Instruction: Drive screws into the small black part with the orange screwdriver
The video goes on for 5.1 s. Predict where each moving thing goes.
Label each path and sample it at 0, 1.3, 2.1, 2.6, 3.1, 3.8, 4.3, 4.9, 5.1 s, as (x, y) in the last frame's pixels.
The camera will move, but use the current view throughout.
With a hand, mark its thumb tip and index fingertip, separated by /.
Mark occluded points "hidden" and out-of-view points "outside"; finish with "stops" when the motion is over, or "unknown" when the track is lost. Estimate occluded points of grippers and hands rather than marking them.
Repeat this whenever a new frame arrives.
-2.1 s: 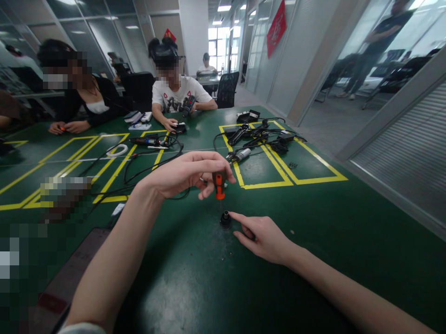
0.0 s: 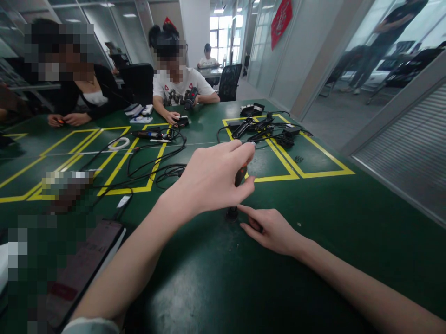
orange and black screwdriver: (240, 177) (229, 178) (229, 172) (234, 174) (235, 184) (241, 173) (235, 189) (235, 185) (243, 179)
left hand: (249, 176)/(242, 172) (237, 176)/(253, 169) (238, 168)/(251, 166) (239, 174)/(253, 171) (239, 180)/(257, 176) (248, 178)/(256, 166) (233, 185)/(261, 177) (237, 184)/(247, 185) (246, 174)/(254, 176)
right hand: (243, 225)/(230, 209) (241, 222)/(231, 205) (240, 219)/(227, 196) (239, 217)/(225, 199) (242, 215)/(230, 195) (236, 218)/(236, 215) (242, 221)/(232, 211) (247, 220)/(231, 208) (248, 222)/(232, 209)

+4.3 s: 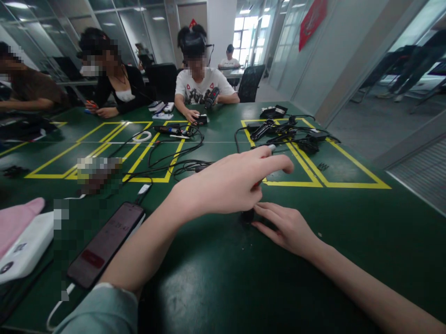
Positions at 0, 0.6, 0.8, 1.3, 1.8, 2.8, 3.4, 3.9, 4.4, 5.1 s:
orange and black screwdriver: (256, 186) (257, 183) (264, 178) (260, 180) (256, 183) (256, 179) (252, 184) (257, 182) (254, 181) (254, 173)
left hand: (255, 182)/(285, 177) (259, 182)/(269, 184) (269, 173)/(276, 176) (262, 171)/(275, 172) (261, 177)/(275, 176) (260, 179)/(273, 178) (257, 180)/(276, 178) (263, 185)/(285, 180) (254, 189)/(279, 183) (257, 177)/(278, 163)

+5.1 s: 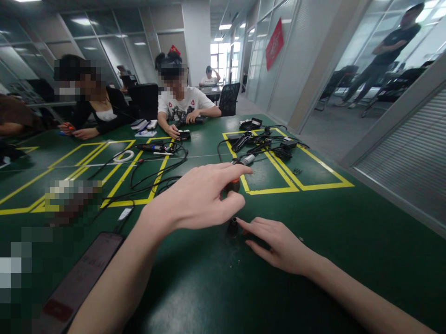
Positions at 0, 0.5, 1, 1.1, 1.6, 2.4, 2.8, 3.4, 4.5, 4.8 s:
left hand: (234, 194)/(253, 178) (243, 190)/(253, 183) (234, 191)/(251, 182) (236, 192)/(248, 189) (249, 193)/(243, 195) (239, 193)/(248, 193) (237, 198)/(233, 202) (247, 193)/(231, 199) (241, 191)/(228, 196) (251, 193)/(231, 199)

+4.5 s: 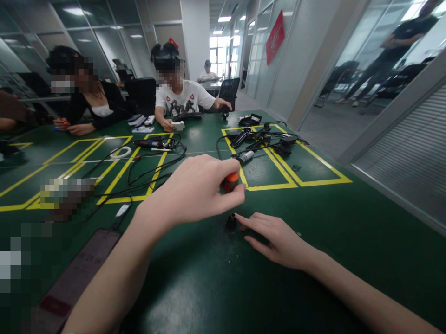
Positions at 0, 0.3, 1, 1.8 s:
left hand: (240, 186)/(227, 192) (250, 189)/(230, 195) (239, 191)/(237, 190) (238, 188)/(233, 191)
right hand: (247, 236)/(229, 216) (247, 236)/(229, 215) (247, 236)/(229, 217) (237, 231)/(232, 222)

